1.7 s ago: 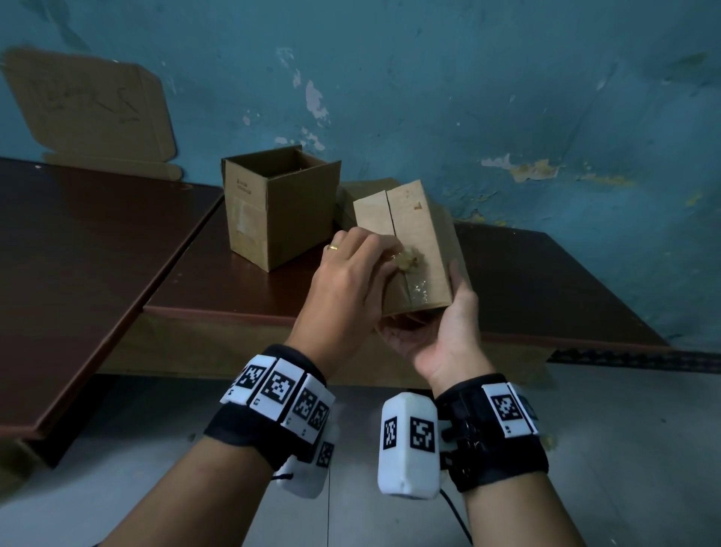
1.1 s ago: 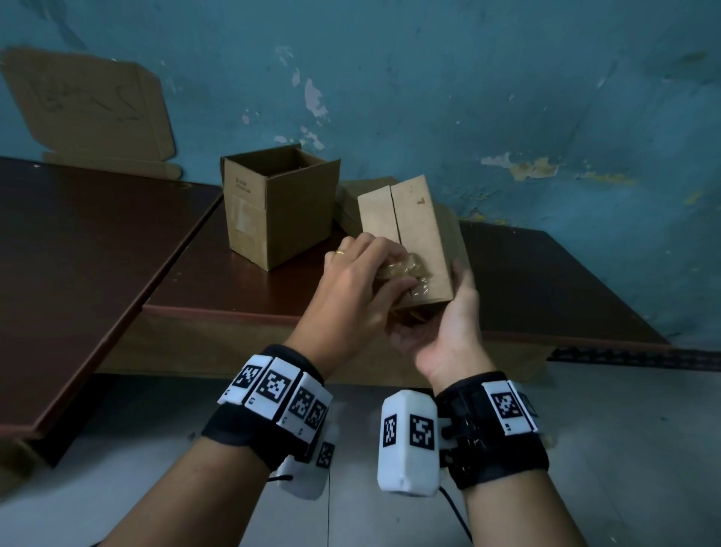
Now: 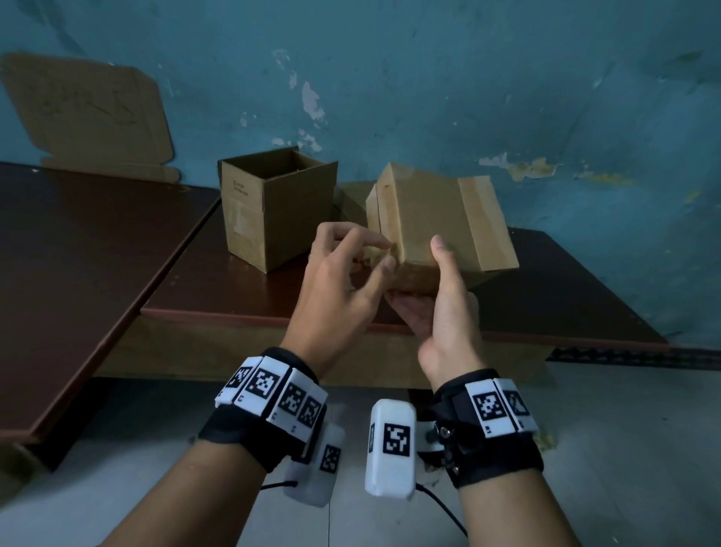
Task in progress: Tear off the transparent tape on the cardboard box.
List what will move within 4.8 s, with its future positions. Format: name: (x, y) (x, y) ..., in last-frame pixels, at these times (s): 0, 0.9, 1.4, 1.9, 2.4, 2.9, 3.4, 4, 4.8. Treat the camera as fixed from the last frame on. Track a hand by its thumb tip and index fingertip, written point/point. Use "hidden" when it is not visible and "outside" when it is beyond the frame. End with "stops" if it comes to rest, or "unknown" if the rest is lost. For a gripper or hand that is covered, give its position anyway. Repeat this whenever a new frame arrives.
small cardboard box with open flaps: (437, 226) (410, 232) (420, 236) (405, 242) (390, 247) (380, 249) (378, 248) (386, 229) (389, 229)
crumpled transparent tape: (379, 256) (363, 262) (373, 266) (380, 256) (374, 266) (367, 278) (371, 279) (376, 282) (377, 285)
left hand: (388, 260)/(387, 247) (389, 268)/(380, 270) (396, 281)/(391, 252) (377, 264)/(366, 206) (378, 256)/(365, 234) (357, 243)/(345, 233) (351, 243)/(346, 237) (353, 261)/(352, 252) (358, 262)/(353, 250)
right hand: (428, 237)/(428, 270) (417, 242)/(425, 266) (430, 239)/(415, 274) (442, 238)/(411, 274) (427, 236)/(435, 239) (386, 263)/(397, 229) (391, 258)/(408, 238) (392, 271)/(398, 265) (406, 269)/(405, 268)

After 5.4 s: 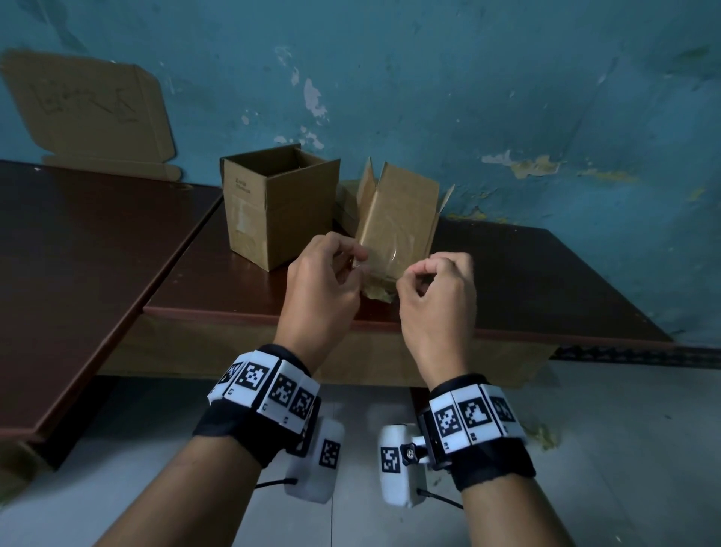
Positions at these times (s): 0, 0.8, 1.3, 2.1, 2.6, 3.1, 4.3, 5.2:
small cardboard box with open flaps: (398, 226) (387, 226) (386, 227) (383, 227) (390, 226) (390, 227) (379, 228) (388, 228)
left hand: (362, 265)/(363, 252) (360, 264)/(363, 253) (361, 268)/(367, 255) (360, 264)/(361, 255) (366, 271)/(365, 271) (369, 278)/(360, 273) (357, 269)/(345, 253) (357, 266)/(348, 258)
right hand: (407, 272)/(408, 276) (391, 270)/(402, 255) (403, 274)/(399, 275) (395, 280)/(393, 283) (401, 269)/(402, 269) (393, 279)/(412, 255) (394, 281)/(411, 254) (399, 273)/(427, 243)

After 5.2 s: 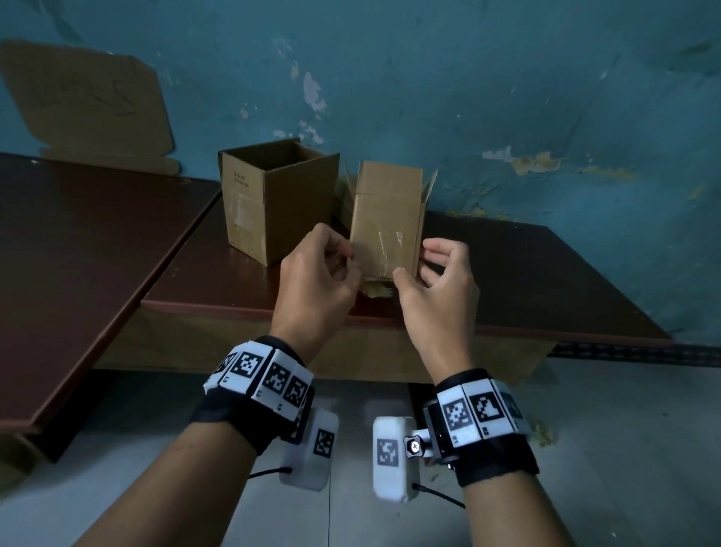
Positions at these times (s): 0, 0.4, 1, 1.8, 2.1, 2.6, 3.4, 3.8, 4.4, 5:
small cardboard box with open flaps: (386, 222) (404, 227) (401, 228) (407, 227) (411, 226) (415, 224) (422, 220) (413, 218) (429, 226) (436, 226)
crumpled transparent tape: (377, 288) (374, 289) (375, 293) (378, 292) (375, 285) (369, 273) (393, 272) (373, 264) (377, 255) (392, 257)
left hand: (356, 261)/(347, 253) (354, 258)/(351, 252) (364, 266)/(358, 262) (364, 263)/(357, 263) (371, 263)/(363, 263) (382, 269)/(371, 271) (392, 268)/(378, 263) (395, 275)/(383, 267) (391, 279)/(374, 245) (394, 280)/(408, 268)
right hand: (397, 268)/(426, 238) (390, 261)/(433, 246) (386, 266)/(434, 246) (397, 254)/(435, 249) (401, 244)/(439, 256) (407, 238)/(420, 262) (426, 235)/(419, 259) (412, 231)/(418, 256) (428, 232)/(429, 266) (437, 231)/(436, 266)

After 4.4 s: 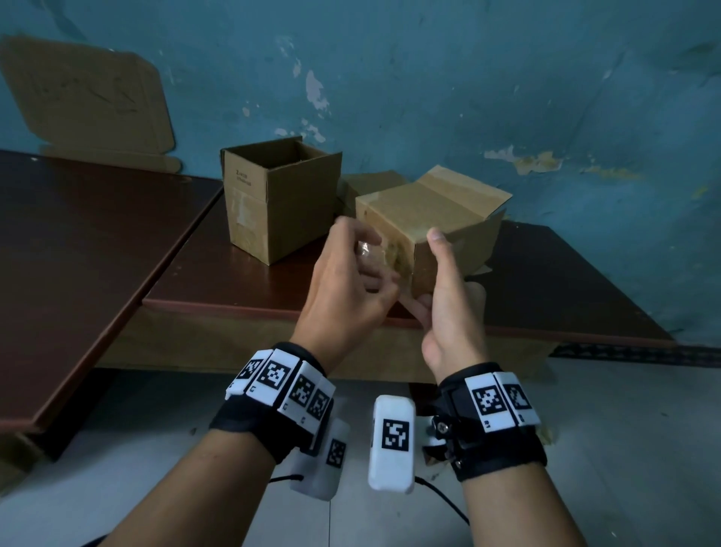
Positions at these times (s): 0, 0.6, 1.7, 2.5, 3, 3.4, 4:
small cardboard box with open flaps: (433, 226) (440, 225) (395, 217) (372, 218) (346, 219) (350, 219) (352, 225)
crumpled transparent tape: (381, 255) (396, 257) (388, 261) (386, 246) (384, 245) (384, 248) (409, 248)
left hand: (395, 279)/(378, 244) (398, 279)/(412, 267) (387, 260)/(380, 243) (367, 226)/(358, 207) (377, 254)/(360, 252) (375, 250)/(360, 252) (371, 248)/(362, 221)
right hand: (432, 231)/(432, 266) (441, 231)/(439, 266) (397, 259)/(422, 238) (399, 252)/(398, 251) (394, 259)/(398, 246) (388, 253)/(394, 249) (410, 256)/(430, 242)

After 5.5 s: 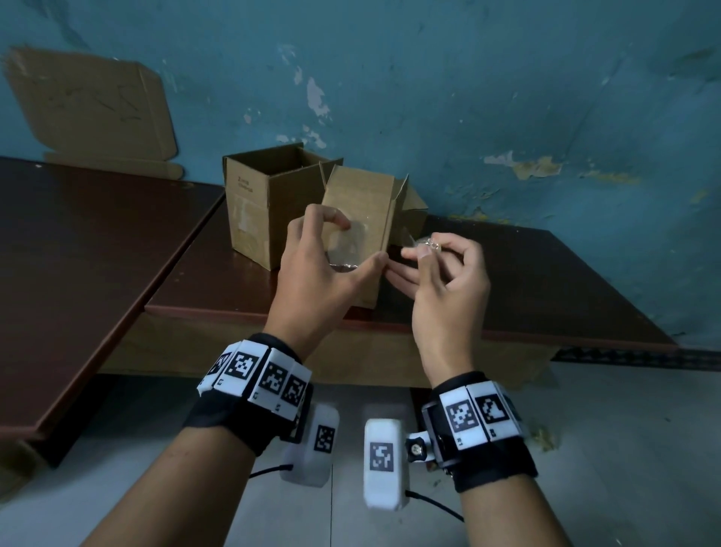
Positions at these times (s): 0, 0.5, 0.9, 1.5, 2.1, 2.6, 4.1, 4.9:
small cardboard box with open flaps: (360, 231) (328, 220) (365, 230) (349, 225) (370, 222) (371, 234) (372, 249) (374, 249)
crumpled transparent tape: (424, 245) (356, 278) (349, 266) (348, 267) (355, 291) (349, 307) (354, 319) (357, 321)
left hand: (384, 254)/(348, 224) (349, 226)/(305, 215) (388, 261)/(338, 227) (374, 260)/(322, 230) (362, 250)/(324, 241) (344, 232)/(317, 250) (335, 238)/(345, 265) (340, 247)/(357, 270)
right hand: (427, 250)/(433, 241) (357, 278)/(362, 274) (361, 286)/(389, 268) (353, 295)/(384, 240) (369, 271)/(370, 248) (359, 276)/(369, 247) (353, 285)/(356, 263) (357, 289)/(359, 269)

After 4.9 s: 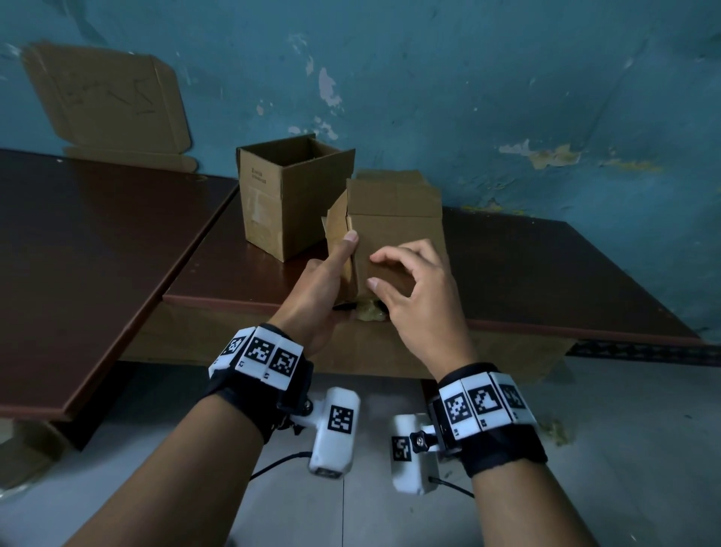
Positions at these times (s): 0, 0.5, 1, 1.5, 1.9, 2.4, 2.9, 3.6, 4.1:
left hand: (353, 237)/(369, 260) (374, 225)/(359, 254) (377, 232)/(350, 254) (377, 230)/(344, 247) (382, 232)/(351, 245) (370, 225)/(340, 251) (374, 227)/(343, 245) (360, 218)/(334, 252) (363, 218)/(336, 254)
right hand: (370, 279)/(372, 259) (386, 263)/(390, 250) (396, 266)/(398, 268) (399, 264)/(399, 264) (398, 272)/(404, 270) (391, 267)/(399, 255) (393, 266)/(397, 264) (382, 264)/(383, 255) (386, 262)/(391, 252)

